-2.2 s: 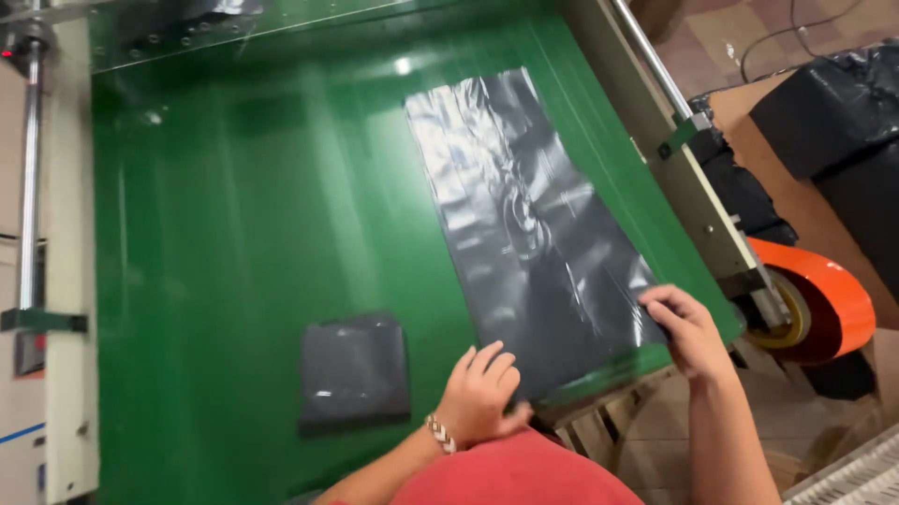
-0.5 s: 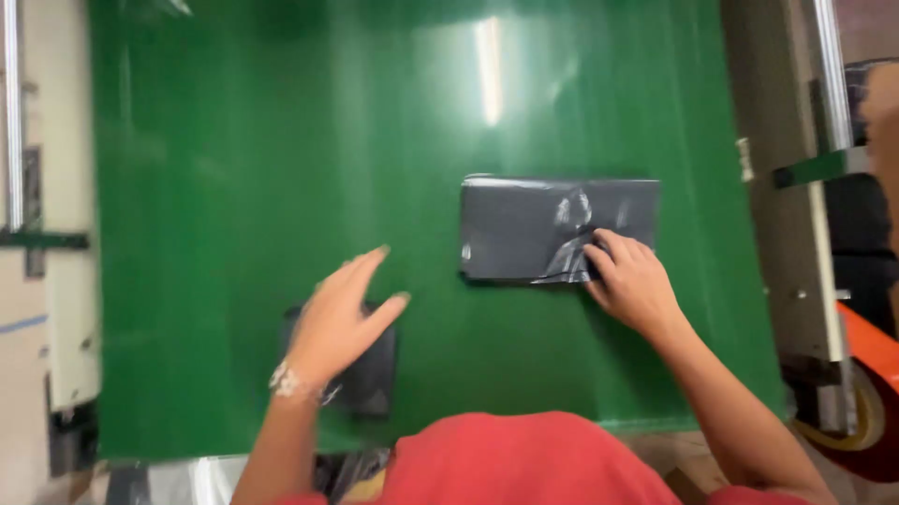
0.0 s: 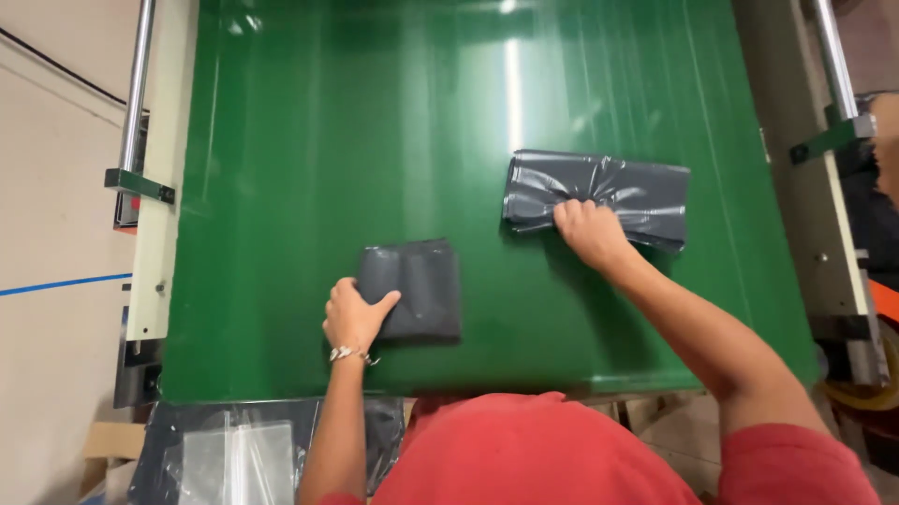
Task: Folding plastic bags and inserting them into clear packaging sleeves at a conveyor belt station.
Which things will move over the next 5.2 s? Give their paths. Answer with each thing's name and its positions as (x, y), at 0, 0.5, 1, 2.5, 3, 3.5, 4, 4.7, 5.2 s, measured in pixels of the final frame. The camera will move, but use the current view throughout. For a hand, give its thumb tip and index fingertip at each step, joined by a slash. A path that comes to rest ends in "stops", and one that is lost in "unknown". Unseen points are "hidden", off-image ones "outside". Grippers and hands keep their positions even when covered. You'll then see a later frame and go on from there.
black plastic bag bundle: (597, 199) (690, 274) (708, 325) (495, 294) (508, 299) (431, 179) (437, 187) (447, 304) (484, 301)
black plastic bag bundle: (412, 290) (391, 341) (418, 255) (431, 188) (431, 188) hidden hidden hidden hidden
clear plastic sleeve: hidden hidden hidden hidden hidden hidden hidden outside (216, 502)
left hand: (398, 295)/(356, 286) (356, 360)/(344, 329) (380, 270)/(357, 258) (439, 276)/(452, 290) (482, 269)/(459, 256) (393, 171)/(378, 177) (421, 174)/(394, 161) (244, 472)/(242, 473) (243, 466)/(247, 464)
right hand: (571, 213)/(565, 204) (760, 283)/(765, 299) (788, 349)/(807, 385) (526, 342)/(521, 339) (528, 328)/(526, 315) (451, 159)/(476, 121) (441, 187)/(429, 121) (454, 299)/(469, 293) (507, 308)/(497, 290)

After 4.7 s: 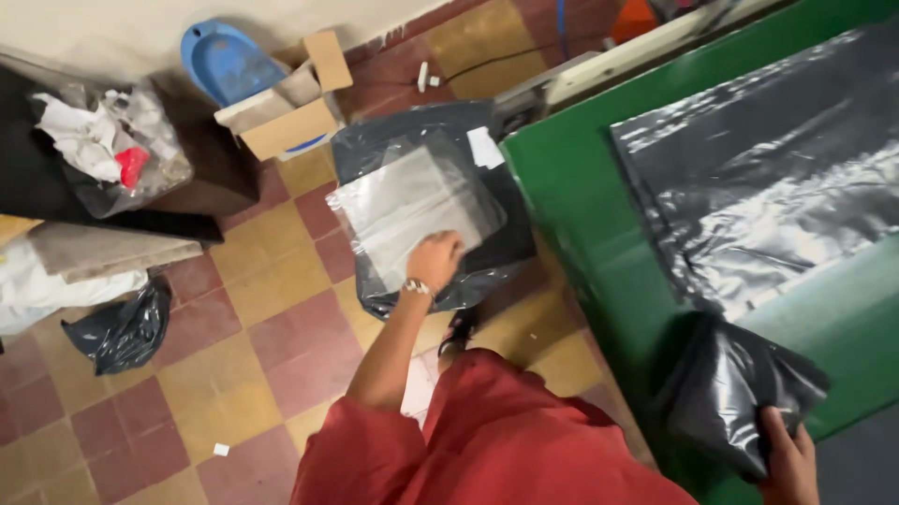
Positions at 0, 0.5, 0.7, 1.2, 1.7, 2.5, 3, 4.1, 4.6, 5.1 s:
black plastic bag bundle: (737, 393) (728, 415) (713, 423) outside outside (793, 453) (815, 449) (858, 374) hidden hidden
clear plastic sleeve: (407, 217) (386, 215) (400, 195) (851, 385) (876, 371) outside outside (866, 405) hidden hidden
left hand: (465, 252)/(463, 249) (428, 227)/(427, 228) (406, 181)/(410, 183) (781, 425)/(783, 408) (804, 412)/(789, 401) (850, 426)/(830, 412) (756, 370)/(726, 346) (770, 400)/(769, 388) (477, 141)/(464, 123) (477, 131)/(470, 120)
right hand: (766, 408)/(764, 413) (748, 451)/(755, 429) (742, 442)/(739, 438) outside outside (755, 436)/(786, 436) (845, 450)/(805, 441) (856, 484)/(874, 501) unknown

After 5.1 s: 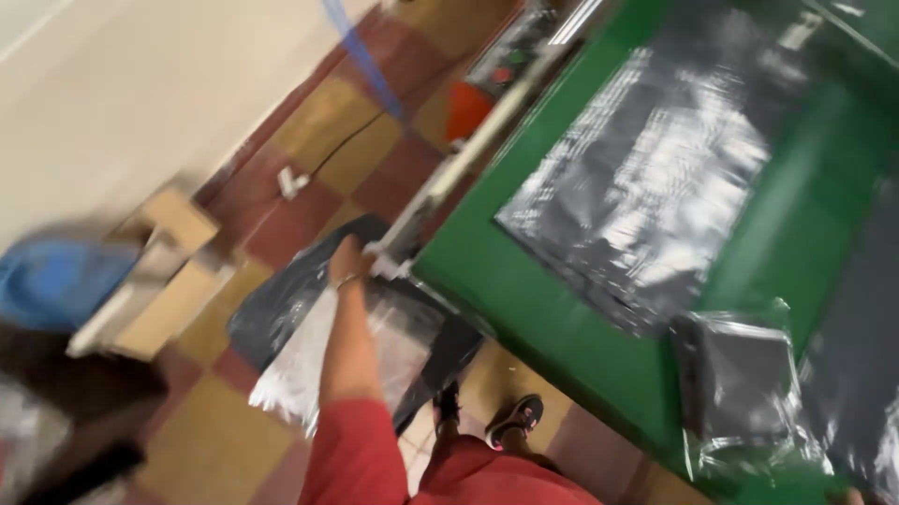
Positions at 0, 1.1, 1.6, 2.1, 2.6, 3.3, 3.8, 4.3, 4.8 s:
black plastic bag bundle: hidden (847, 441) (793, 401) (809, 406) (798, 401) (844, 462) outside hidden hidden
clear plastic sleeve: hidden (860, 466) (807, 417) (821, 418) (810, 416) (851, 466) outside hidden hidden
small white label: (377, 252) (711, 489) outside (763, 482) (816, 386) (871, 409) outside hidden hidden
left hand: (375, 253)/(362, 244) (711, 498)/(714, 497) (762, 499)/(769, 462) (808, 485)/(792, 477) outside/(834, 500) outside/(891, 491) outside (812, 480)/(800, 468) (830, 470)/(822, 463)

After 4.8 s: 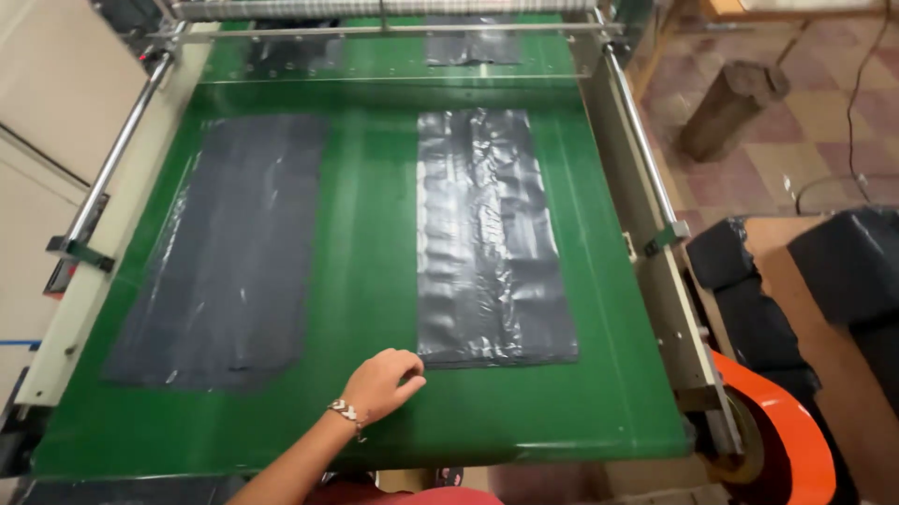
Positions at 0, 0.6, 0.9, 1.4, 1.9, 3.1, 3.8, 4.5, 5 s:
black plastic bag bundle: (489, 236) (417, 227) (418, 231) (404, 232) (456, 247) (442, 274) (445, 297) (451, 345) (455, 346)
left hand: (422, 379)/(417, 378) (444, 392)/(433, 341) (469, 388)/(441, 333) (390, 380)/(391, 373) (406, 210)/(401, 210) (369, 250)/(401, 260) (412, 350)/(410, 304) (424, 337)/(412, 323) (229, 401)/(219, 339)

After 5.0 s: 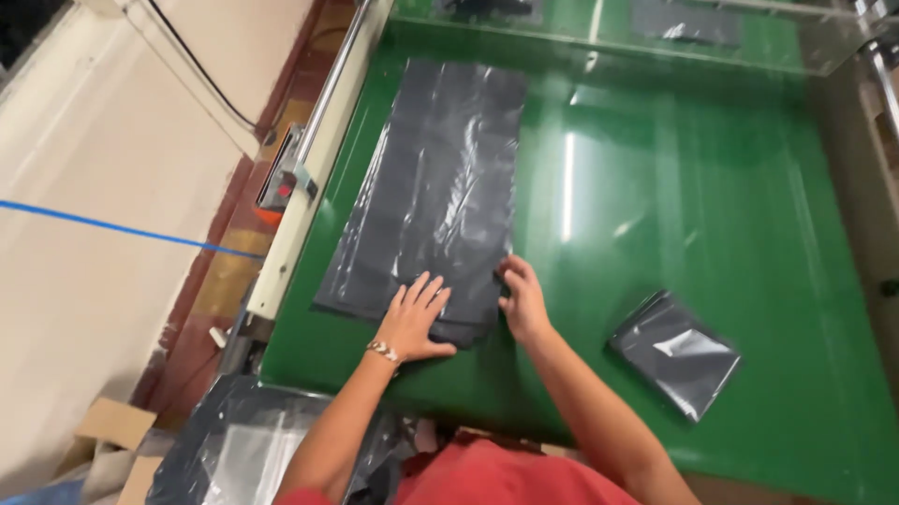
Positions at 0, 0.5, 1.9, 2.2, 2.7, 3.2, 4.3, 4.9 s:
black plastic bag bundle: (674, 353) (674, 353) (674, 353) (674, 353) (674, 353) (674, 353) (674, 353) (696, 375)
black plastic bag bundle: (435, 203) (433, 212) (513, 242) (513, 233) (517, 268) (520, 273) (539, 327) (540, 325)
left hand: (453, 355)/(446, 292) (424, 326)/(436, 308) (505, 203)/(500, 181) (543, 278)/(539, 242) (438, 214)/(471, 229) (527, 264)/(525, 235) (505, 310)/(486, 308) (684, 354)/(678, 330)
right hand: (503, 277)/(506, 259) (472, 306)/(473, 289) (557, 209)/(592, 200) (557, 190)/(584, 189) (595, 256)/(596, 245) (520, 254)/(519, 231) (561, 355)/(555, 351) (714, 396)/(780, 370)

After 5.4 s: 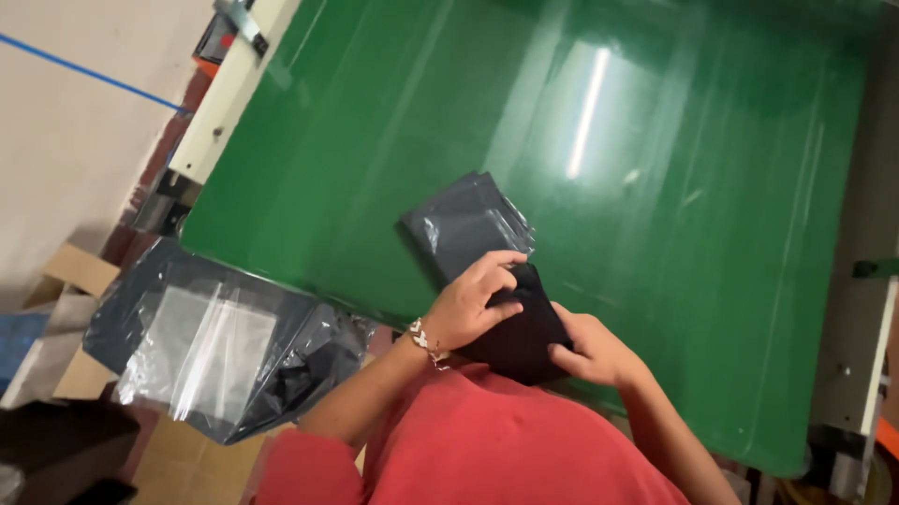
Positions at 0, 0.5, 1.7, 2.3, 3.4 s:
black plastic bag bundle: (517, 325) (466, 239) (452, 238) (485, 292) (508, 298)
clear plastic sleeve: hidden hidden (182, 346) (161, 246) (449, 170)
left hand: (528, 307)/(514, 289) (484, 188)/(451, 171) (234, 353)/(233, 343) (235, 254)/(240, 254) (479, 219)/(472, 223)
right hand: (540, 350)/(536, 323) (487, 235)/(486, 207) (464, 230)/(471, 222) (506, 286)/(511, 269) (523, 306)/(535, 298)

